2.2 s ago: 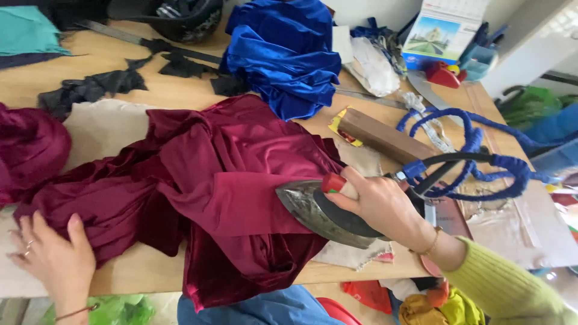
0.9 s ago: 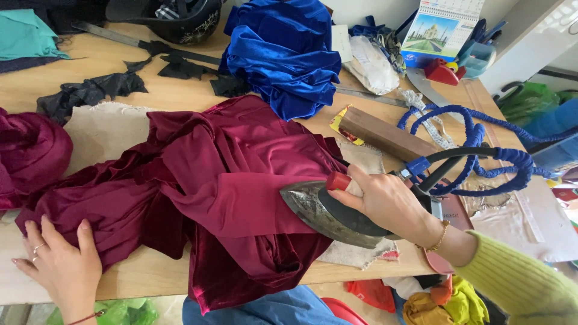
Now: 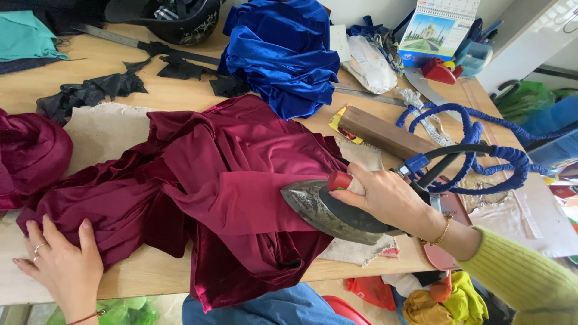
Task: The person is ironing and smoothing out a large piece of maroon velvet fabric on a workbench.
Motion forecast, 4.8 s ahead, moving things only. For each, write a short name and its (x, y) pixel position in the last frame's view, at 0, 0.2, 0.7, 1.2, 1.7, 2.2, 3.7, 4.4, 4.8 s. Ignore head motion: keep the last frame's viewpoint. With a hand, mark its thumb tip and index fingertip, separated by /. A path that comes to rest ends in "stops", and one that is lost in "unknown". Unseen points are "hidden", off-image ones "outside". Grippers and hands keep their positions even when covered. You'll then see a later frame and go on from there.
steam iron with red handle: (343, 209) (343, 211) (352, 215) (347, 208) (369, 222) (471, 241) (479, 231) (490, 237) (490, 237)
maroon fabric strip: (251, 203) (251, 203) (251, 203) (251, 203) (251, 203) (251, 203) (272, 167) (104, 213) (104, 213)
right hand: (335, 195)/(358, 185) (336, 198)/(360, 188) (345, 203)/(364, 192) (332, 191)/(356, 182) (355, 211)/(375, 199) (463, 206)/(459, 208) (468, 196)/(472, 199) (309, 241)/(287, 197) (332, 152)/(329, 134)

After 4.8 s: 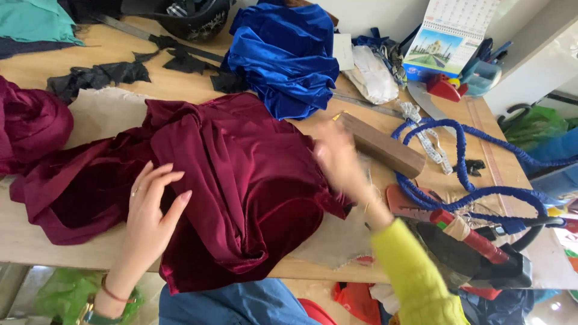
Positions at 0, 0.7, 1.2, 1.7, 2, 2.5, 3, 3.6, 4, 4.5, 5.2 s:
large maroon velvet garment: (215, 181) (215, 181) (215, 181) (215, 181) (215, 181) (212, 179) (221, 187) (226, 184) (226, 186) (234, 183) (241, 167)
wooden block: (381, 146) (334, 151) (311, 192) (325, 165) (375, 150) stops
left hand: (187, 196)/(181, 176) (155, 271)/(152, 254) (176, 264)/(177, 249) (229, 282)/(217, 254) (233, 273)/(226, 253) (194, 236)/(198, 232) (196, 172)/(200, 167) (200, 219)/(179, 210) (155, 178)/(163, 176) (189, 165)/(174, 138) (218, 128)/(222, 135)
right hand: (315, 155)/(314, 137) (335, 172)/(335, 134) (305, 214)/(289, 178) (323, 186)/(321, 146) (354, 153)/(364, 124) (351, 150)/(362, 125) (269, 210)/(263, 190) (270, 184)/(262, 179) (267, 204)/(257, 192) (322, 135)/(313, 129) (373, 81)/(352, 58)

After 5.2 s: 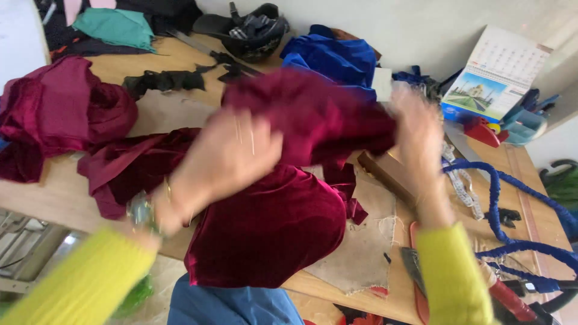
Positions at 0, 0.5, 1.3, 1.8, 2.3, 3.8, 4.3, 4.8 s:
large maroon velvet garment: (271, 176) (257, 186) (250, 182) (247, 182) (243, 190) (248, 187) (251, 186) (247, 184)
left hand: (267, 135)/(269, 142) (279, 248)/(286, 250) (296, 206)/(293, 197) (275, 205)/(273, 202) (319, 280)/(316, 234) (289, 176)/(288, 174) (317, 208)/(317, 193) (323, 244)/(325, 216)
right hand: (410, 115)/(393, 91) (387, 200)/(375, 176) (314, 180)/(315, 174) (323, 172)/(326, 169) (323, 213)/(312, 197) (321, 236)/(316, 207) (332, 232)/(325, 200) (347, 189)/(356, 179)

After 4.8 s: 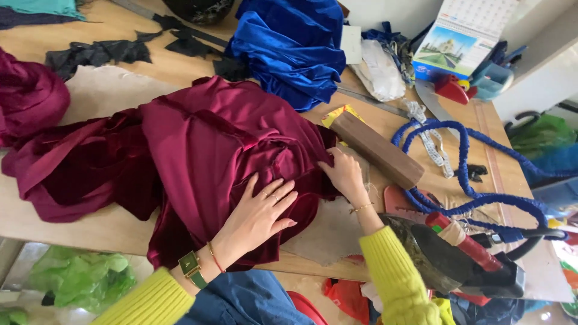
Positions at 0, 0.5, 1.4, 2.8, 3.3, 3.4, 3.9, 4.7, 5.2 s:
left hand: (295, 223)/(296, 194) (300, 205)/(294, 183) (262, 159)/(259, 164) (254, 168)/(250, 167) (230, 157)/(234, 163) (239, 158)/(243, 158) (281, 200)/(270, 176) (308, 221)/(297, 190) (300, 220)/(294, 183)
right hand: (320, 163)/(328, 151) (338, 178)/(342, 163) (336, 196)/(320, 177) (299, 217)/(289, 189) (283, 223)/(281, 187) (282, 224)/(280, 187) (285, 223)/(284, 186) (312, 155)/(317, 149) (303, 210)/(300, 178)

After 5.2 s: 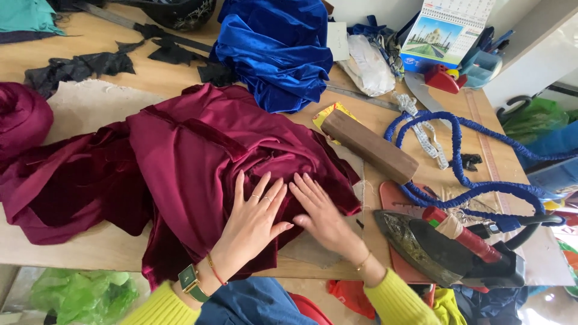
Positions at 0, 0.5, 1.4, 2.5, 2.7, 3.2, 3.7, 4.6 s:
maroon fabric strip: (68, 183) (68, 183) (68, 183) (68, 183) (68, 183) (68, 183) (68, 183) (99, 176)
left hand: (293, 225)/(284, 187) (285, 279)/(281, 228) (291, 251)/(289, 246) (290, 230)/(282, 191) (294, 236)/(290, 193) (311, 227)/(307, 186) (275, 215)/(271, 179) (91, 151)/(82, 139)
right hand: (295, 215)/(290, 182) (297, 208)/(290, 188) (283, 210)/(277, 198) (330, 208)/(330, 186) (344, 220)/(340, 206) (340, 237)/(336, 231) (340, 241)/(337, 236) (347, 243)/(344, 238)

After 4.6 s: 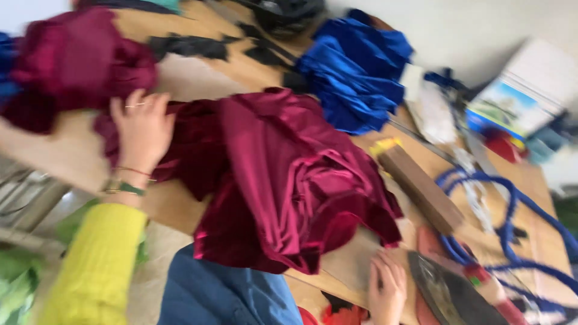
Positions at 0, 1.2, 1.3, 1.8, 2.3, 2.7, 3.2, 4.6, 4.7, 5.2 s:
steam iron with red handle: (465, 296) (465, 296) (465, 296) (465, 296) (465, 296) (465, 296) (465, 296) (477, 302) (472, 301) (382, 235)
maroon fabric strip: (167, 140) (241, 220) (250, 228) (285, 242) (293, 200) (308, 198) (288, 192) stops
left hand: (172, 116)/(169, 104) (302, 286)/(324, 277) (279, 267)/(301, 260) (220, 217)/(217, 210) (280, 167)/(278, 169) (316, 199)/(316, 193) (334, 249)/(334, 200) (325, 233)/(319, 188) (325, 231)/(318, 189) (321, 220)/(312, 190)
right hand: (375, 265)/(373, 259) (313, 290)/(320, 287) (328, 290)/(328, 292) (407, 301)/(403, 301) (370, 205)/(369, 200) (368, 207)/(371, 188) (337, 223)/(348, 193) (466, 279)/(476, 286) (463, 282)/(474, 285) (380, 219)/(395, 219)

